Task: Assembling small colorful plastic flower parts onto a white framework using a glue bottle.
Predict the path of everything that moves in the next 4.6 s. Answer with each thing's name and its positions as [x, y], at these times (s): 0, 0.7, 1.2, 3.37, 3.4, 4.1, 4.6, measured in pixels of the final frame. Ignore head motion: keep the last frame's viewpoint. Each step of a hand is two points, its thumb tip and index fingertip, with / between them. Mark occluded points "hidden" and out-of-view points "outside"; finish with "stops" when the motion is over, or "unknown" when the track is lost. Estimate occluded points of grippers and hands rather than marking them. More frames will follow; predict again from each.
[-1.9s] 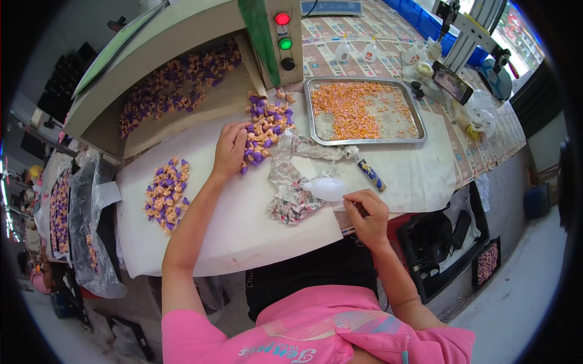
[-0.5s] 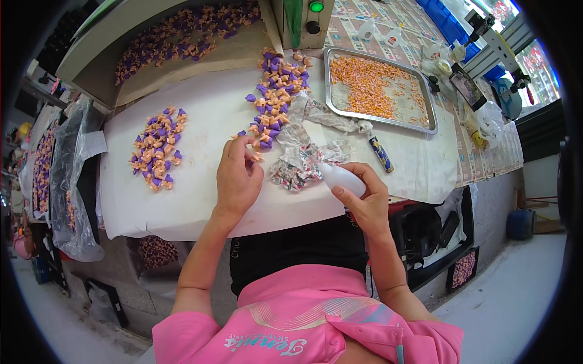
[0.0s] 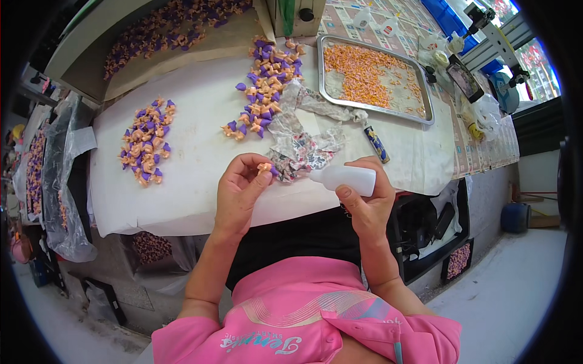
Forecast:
white plastic glue bottle: [346, 179] [336, 185] [335, 186] [327, 151] stops
purple and peach plastic figurine: [268, 168] [282, 174] [282, 174] [311, 178] [310, 178] [304, 184] [290, 184]
left hand: [268, 173]/[265, 158] [284, 177]/[280, 167] [284, 178]/[281, 167] [310, 183]/[306, 170] [309, 184]/[305, 170] [303, 188]/[299, 176] [292, 186]/[288, 175]
right hand: [335, 188]/[347, 168] [323, 195]/[337, 172] [320, 196]/[335, 173] [371, 98]/[370, 95] [370, 98]/[369, 97] [375, 97]/[379, 99] [307, 190]/[312, 183]

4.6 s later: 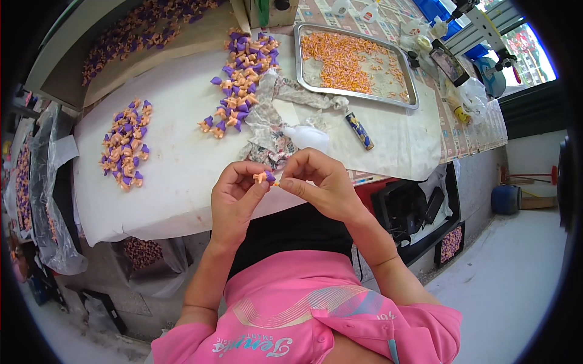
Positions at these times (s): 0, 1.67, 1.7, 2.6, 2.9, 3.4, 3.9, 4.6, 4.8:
purple and peach plastic figurine: [265, 177] [274, 192] [274, 192] [268, 194] [275, 195] [278, 198] [278, 197] [275, 191] [273, 189]
tiny orange plastic part: [278, 184] [277, 197] [276, 197] [271, 197] hidden hidden hidden [284, 190] [281, 188]
left hand: [267, 180]/[263, 168] [276, 198]/[274, 188] [276, 198]/[274, 188] [269, 198]/[267, 188] [277, 202]/[276, 191] [278, 204]/[278, 196] [278, 205]/[276, 195] [269, 191]/[272, 184] [267, 190]/[270, 179]
right hand: [283, 184]/[288, 175] [285, 196]/[297, 188] [285, 196]/[297, 189] [278, 200]/[280, 192] [284, 199]/[289, 196] [287, 202]/[290, 198] [285, 205]/[288, 193] [288, 197]/[284, 185] [286, 195]/[282, 184]

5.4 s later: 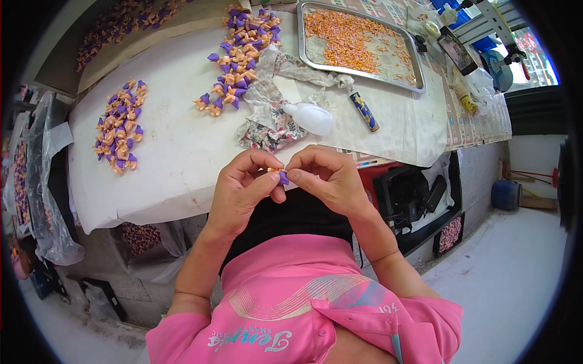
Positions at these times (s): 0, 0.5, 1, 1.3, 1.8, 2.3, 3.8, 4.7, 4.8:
white plastic glue bottle: [311, 118] [311, 118] [311, 118] [311, 118] [311, 118] [311, 118] [310, 118] [331, 157] [329, 157]
purple and peach plastic figurine: [280, 175] [284, 177] [283, 177] [280, 176] [281, 179] [283, 171] [148, 116] stops
purple and peach plastic figurine: [202, 101] [202, 101] [202, 101] [202, 101] [202, 101] [202, 101] [201, 95] [264, 148] [264, 149]
left hand: [275, 174]/[278, 167] [283, 177]/[285, 166] [279, 175]/[282, 165] [277, 176]/[277, 165] [275, 176]/[278, 169] [285, 178]/[282, 165] [194, 99]/[195, 83] [266, 155]/[263, 139] [266, 155]/[263, 139]
right hand: [292, 175]/[291, 170] [297, 173]/[294, 170] [294, 173]/[294, 171] [296, 175]/[295, 171] [295, 178]/[294, 172] [301, 176]/[300, 169] [310, 128]/[319, 100] [315, 171]/[336, 140] [314, 171]/[334, 141]

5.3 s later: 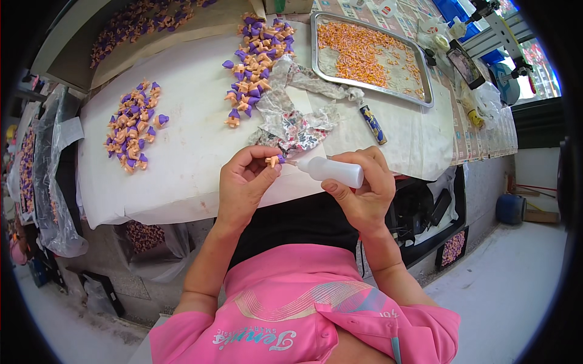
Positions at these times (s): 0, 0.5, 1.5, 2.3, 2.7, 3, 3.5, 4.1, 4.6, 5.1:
white plastic glue bottle: [333, 171] [338, 171] [320, 131] stops
purple and peach plastic figurine: [276, 159] [279, 162] [318, 162] [303, 157] [284, 158] [278, 164] [277, 172] [288, 178] [297, 186] [301, 185]
tiny orange plastic part: hidden hidden hidden hidden [334, 106] [289, 161] [286, 169] [293, 174] [300, 181] [307, 182]
left hand: [279, 166]/[278, 152] [280, 168]/[279, 152] [313, 169]/[313, 152] [300, 165]/[300, 148] [283, 165]/[282, 150] [277, 170]/[278, 155] [279, 178]/[281, 161] [287, 181]/[291, 167] [295, 188]/[297, 174] [303, 191]/[305, 173]
right hand: [319, 185]/[337, 160] [327, 185]/[344, 160] [392, 71]/[392, 63] [385, 48]/[382, 55] [340, 105]/[330, 99] [296, 164]/[291, 154] [292, 173]/[288, 163] [299, 174]/[296, 167] [307, 184]/[314, 176] [309, 187]/[321, 178]

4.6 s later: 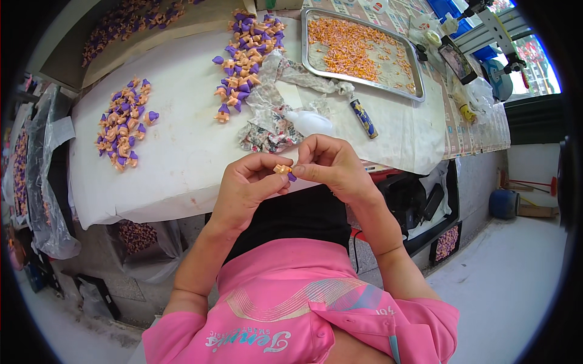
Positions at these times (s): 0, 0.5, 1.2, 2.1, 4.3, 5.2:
white plastic glue bottle: [310, 123] [310, 123] [310, 123] [314, 125] [319, 157] [305, 123]
purple and peach plastic figurine: [286, 172] [285, 172] [285, 178] hidden [153, 133] [153, 133]
purple and peach plastic figurine: [222, 113] [222, 113] [222, 113] [222, 113] hidden [252, 160]
left hand: [284, 176]/[287, 162] [292, 179]/[295, 161] [287, 182]/[292, 165] [169, 135]/[166, 124] unknown
right hand: [297, 171]/[304, 163] [299, 175]/[311, 165] [297, 182]/[304, 168] [329, 125]/[336, 107] [302, 167]/[317, 142] [316, 123]/[322, 110]

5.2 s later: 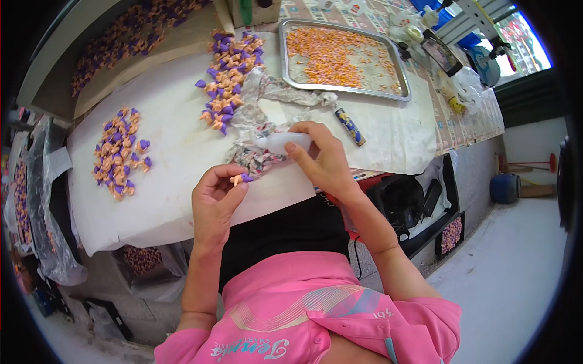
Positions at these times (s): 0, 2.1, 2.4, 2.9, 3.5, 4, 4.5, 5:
purple and peach plastic figurine: [241, 179] [245, 184] [244, 193] [252, 193] [257, 200] [258, 200] [257, 201] hidden
tiny orange plastic part: hidden [259, 182] [251, 193] [257, 190] [261, 200] hidden hidden hidden
left hand: [246, 185]/[242, 171] [250, 190]/[244, 173] [250, 197]/[246, 183] [254, 198]/[251, 184] [259, 203]/[259, 190] [259, 205]/[258, 192] [260, 207]/[258, 194] [161, 174]/[158, 164]
right hand: [289, 147]/[295, 132] [267, 184]/[266, 176] [257, 197]/[255, 188] [264, 197]/[263, 188] [268, 202]/[268, 197] [269, 204]/[269, 193] [269, 203]/[268, 194] [296, 151]/[294, 138]

